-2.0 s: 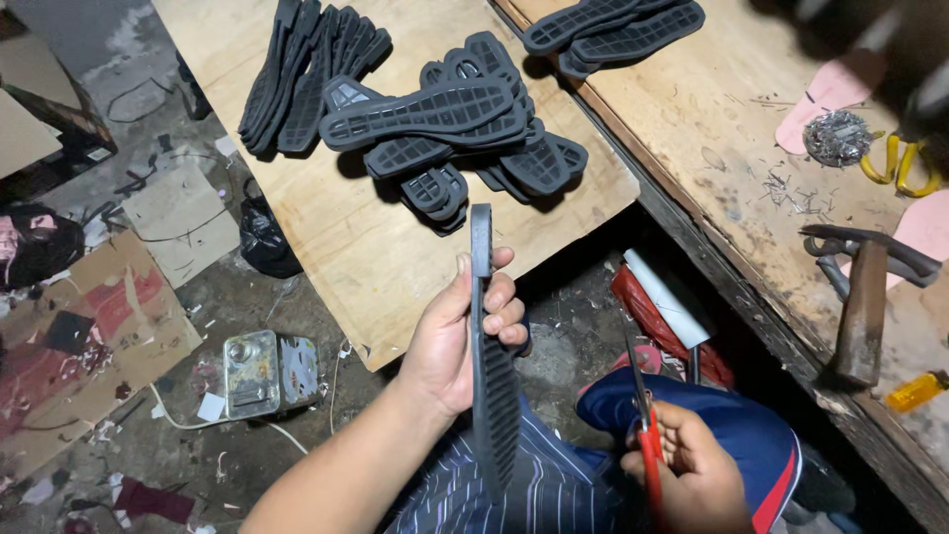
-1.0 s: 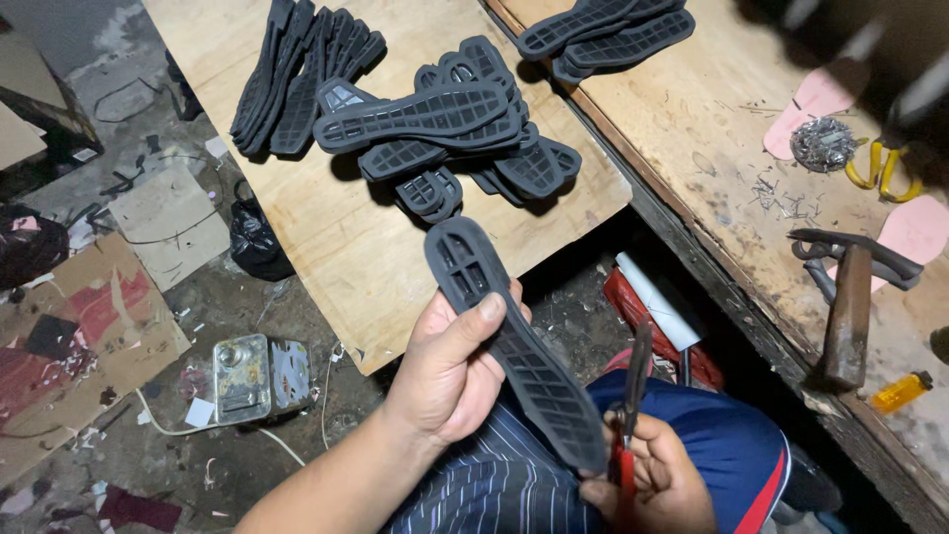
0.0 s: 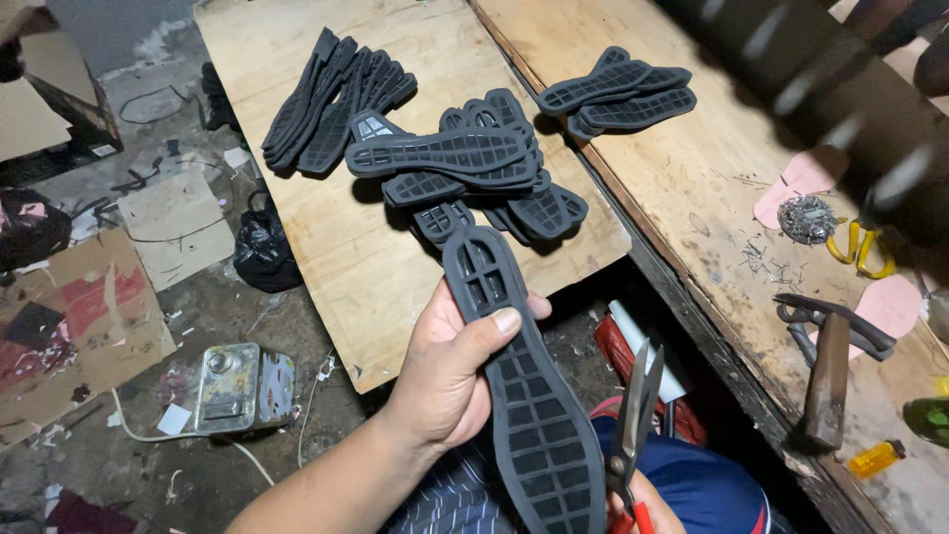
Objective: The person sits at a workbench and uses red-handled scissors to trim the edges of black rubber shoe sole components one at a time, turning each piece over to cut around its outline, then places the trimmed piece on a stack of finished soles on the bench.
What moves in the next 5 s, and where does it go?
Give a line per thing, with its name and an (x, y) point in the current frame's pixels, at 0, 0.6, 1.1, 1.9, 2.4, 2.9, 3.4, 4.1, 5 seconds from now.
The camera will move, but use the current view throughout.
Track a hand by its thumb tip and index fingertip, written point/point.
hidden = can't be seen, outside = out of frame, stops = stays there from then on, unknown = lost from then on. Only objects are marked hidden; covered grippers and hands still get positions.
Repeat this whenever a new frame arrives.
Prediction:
red-handled scissors: (623, 467) (609, 467) (623, 439) (609, 420) (599, 427) (604, 413) (656, 416) (670, 430) (600, 404)
black rubber shoe sole: (522, 378) (516, 356) (543, 371) (553, 377) (547, 382) (544, 397) (490, 367) (526, 322) (467, 320)
left hand: (512, 317)/(504, 275) (510, 300)/(507, 275) (477, 295)/(525, 262) (518, 360)/(548, 345) (511, 356)/(545, 339) (514, 377)/(548, 355) (502, 370)/(491, 319) (498, 348)/(502, 304) (497, 349)/(516, 325)
right hand: (617, 473)/(586, 444) (604, 471)/(583, 445) (605, 516)/(592, 444) (587, 458)/(631, 421) (583, 455)/(607, 424) (582, 443)/(626, 415) (648, 447)/(684, 431) (649, 442)/(656, 432) (577, 423)/(600, 388)

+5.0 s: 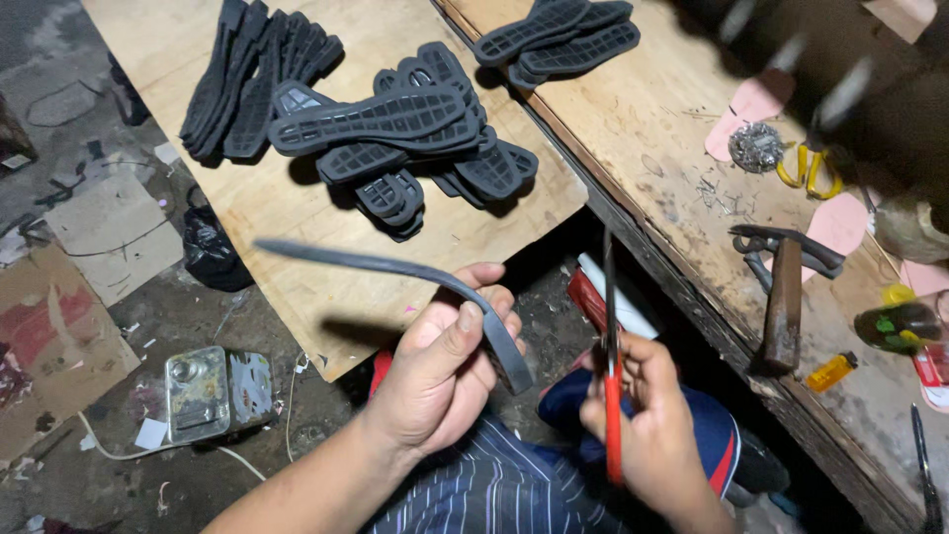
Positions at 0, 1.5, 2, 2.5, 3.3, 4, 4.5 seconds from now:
red-handled scissors: (612, 365) (601, 435) (604, 418) (615, 399) (713, 376) (592, 395) (586, 397)
black rubber shoe sole: (423, 276) (515, 324) (514, 341) (504, 316) (583, 346) (411, 254) (402, 265)
left hand: (470, 310)/(494, 274) (471, 267)/(491, 253) (458, 283)/(452, 255) (475, 322)/(480, 285) (530, 359)/(528, 322) (453, 318)/(475, 280) (449, 321)/(463, 281)
right hand: (587, 393)/(610, 344) (565, 455)/(594, 409) (574, 453)/(600, 410) (583, 440)/(607, 400) (630, 433)/(647, 359) (575, 442)/(617, 386) (567, 444)/(601, 396)

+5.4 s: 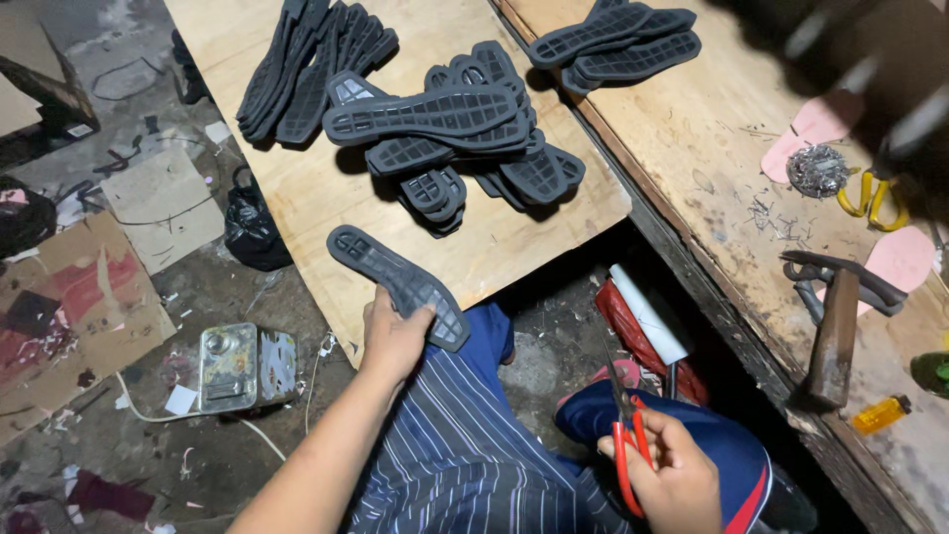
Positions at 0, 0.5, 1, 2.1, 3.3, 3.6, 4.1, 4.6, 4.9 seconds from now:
red-handled scissors: (626, 414) (611, 422) (636, 353) (599, 409) (611, 426) stops
black rubber shoe sole: (399, 282) (394, 320) stops
black rubber shoe sole: (420, 114) (420, 114) (424, 180) (435, 320) (477, 360) (484, 358) (487, 365) (495, 369) (505, 379)
left hand: (432, 307)/(414, 282) (374, 135)/(308, 63) (386, 170)/(350, 104) (397, 325)/(473, 301) (440, 349)/(503, 339) (459, 347)/(508, 350) (469, 365)/(511, 358) (479, 382)/(520, 364) (491, 392)/(530, 374)
right hand: (614, 444)/(632, 418) (596, 444)/(610, 414) (623, 381)/(610, 343) (585, 464)/(627, 397) (604, 483)/(641, 421) (604, 483)/(644, 422) (600, 483)/(637, 424) (598, 486)/(637, 426) (598, 477)/(632, 423)

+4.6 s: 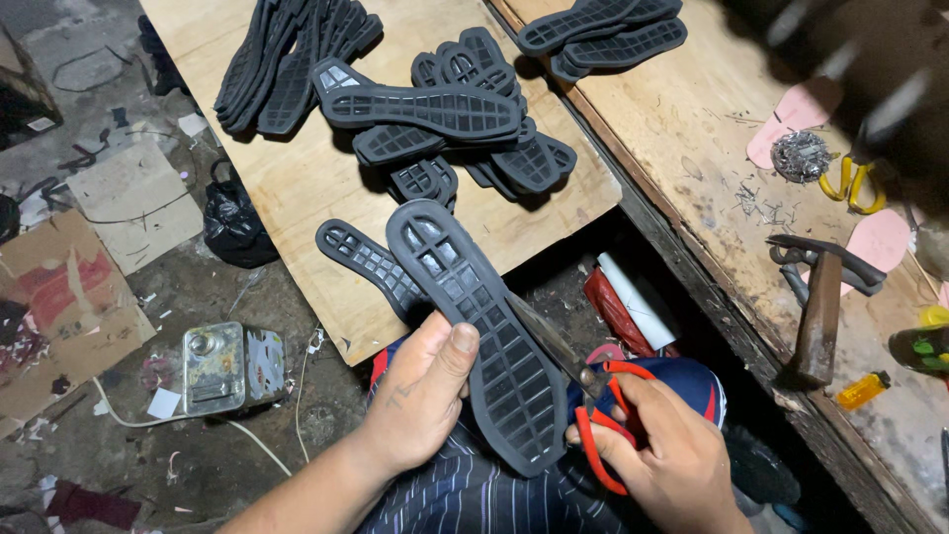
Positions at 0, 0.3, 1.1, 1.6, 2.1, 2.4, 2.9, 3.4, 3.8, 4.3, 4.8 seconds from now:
black rubber shoe sole: (480, 328) (489, 338) (496, 346) (505, 349) (512, 355) (517, 358) (523, 355) (520, 359) (521, 361) (516, 365) (525, 368)
left hand: (463, 331)/(503, 320) (475, 342)/(513, 330) (454, 312)/(512, 311) (470, 329)/(520, 345) (496, 352)/(536, 360) (503, 362)/(541, 372) (455, 327)/(516, 315) (464, 331)/(522, 325) (465, 331)/(519, 329) (460, 337)/(520, 337) (465, 335)/(526, 337)
right hand: (579, 436)/(615, 379) (579, 428)/(610, 377) (577, 425)/(610, 380) (577, 421)/(609, 380) (572, 420)/(610, 380) (571, 418)/(612, 377) (583, 420)/(616, 378) (575, 420)/(613, 378) (571, 423)/(616, 380) (569, 427)/(612, 387) (584, 419)/(620, 381)

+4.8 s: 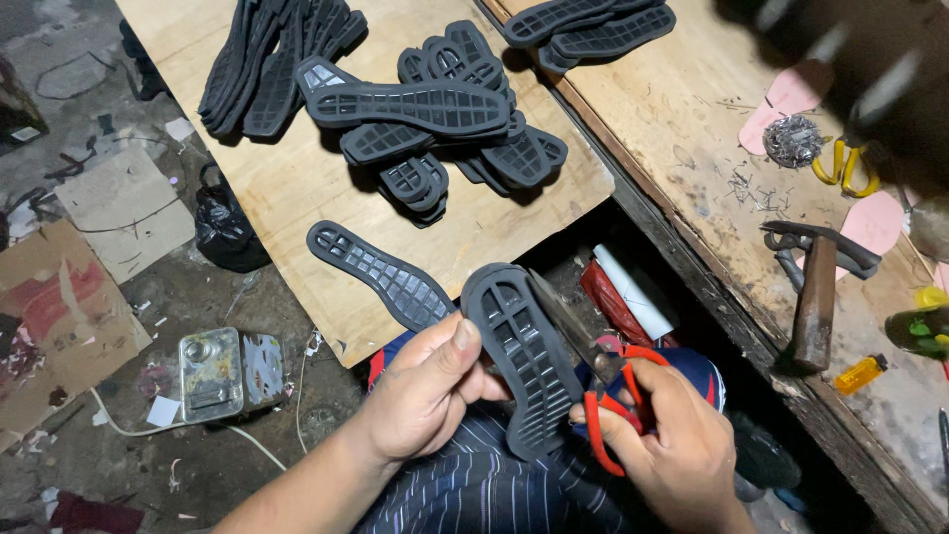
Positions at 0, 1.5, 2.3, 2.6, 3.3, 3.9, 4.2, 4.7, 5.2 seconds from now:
red-handled scissors: (603, 366) (610, 380) (608, 392) (605, 397) (662, 355) (597, 402) (594, 406) (593, 418) (587, 420)
black rubber shoe sole: (525, 356) (489, 390) (465, 414) (457, 420) (513, 411) (422, 408) (420, 410) (418, 372) (423, 371)
left hand: (460, 325)/(524, 324) (455, 331)/(515, 364) (465, 348)/(502, 385) (461, 352)/(493, 392) (522, 445)/(507, 437) (501, 427)/(479, 354) (497, 427)/(474, 355) (468, 406)/(461, 328) (469, 411)/(470, 335)
right hand: (589, 407)/(625, 365) (593, 424)/(633, 381) (606, 435)/(638, 384) (604, 441)/(637, 393) (601, 398)/(604, 361) (567, 454)/(619, 392) (575, 450)/(619, 398) (575, 464)/(612, 415) (573, 464)/(606, 416)

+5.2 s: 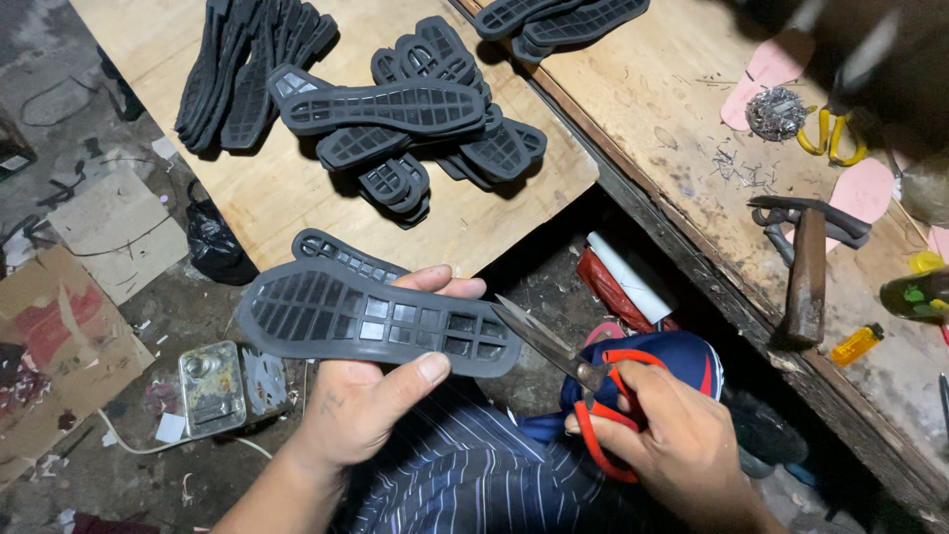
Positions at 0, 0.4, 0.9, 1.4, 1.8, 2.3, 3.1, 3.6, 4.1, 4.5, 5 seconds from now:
black rubber shoe sole: (380, 320) (401, 311) (405, 311) (400, 307) (397, 303) (408, 309) (426, 320) (435, 325) (442, 331) (439, 327) (386, 290)
left hand: (439, 365)/(437, 276) (446, 359)/(461, 279) (446, 356)/(462, 280) (442, 354)/(443, 260) (437, 349)/(436, 255) (444, 352)/(452, 264) (465, 377)/(478, 287) (479, 388)/(487, 291) (484, 400)/(495, 298) (500, 410)/(512, 311) (422, 301)/(428, 260)
right hand: (578, 427)/(613, 369) (585, 433)/(611, 374) (582, 427)/(611, 370) (585, 431)/(609, 376) (587, 430)/(615, 378) (586, 430)/(612, 379) (581, 433)/(603, 383) (582, 429)/(600, 386) (577, 430)/(599, 380) (579, 431)/(602, 383) (569, 419)/(592, 365)

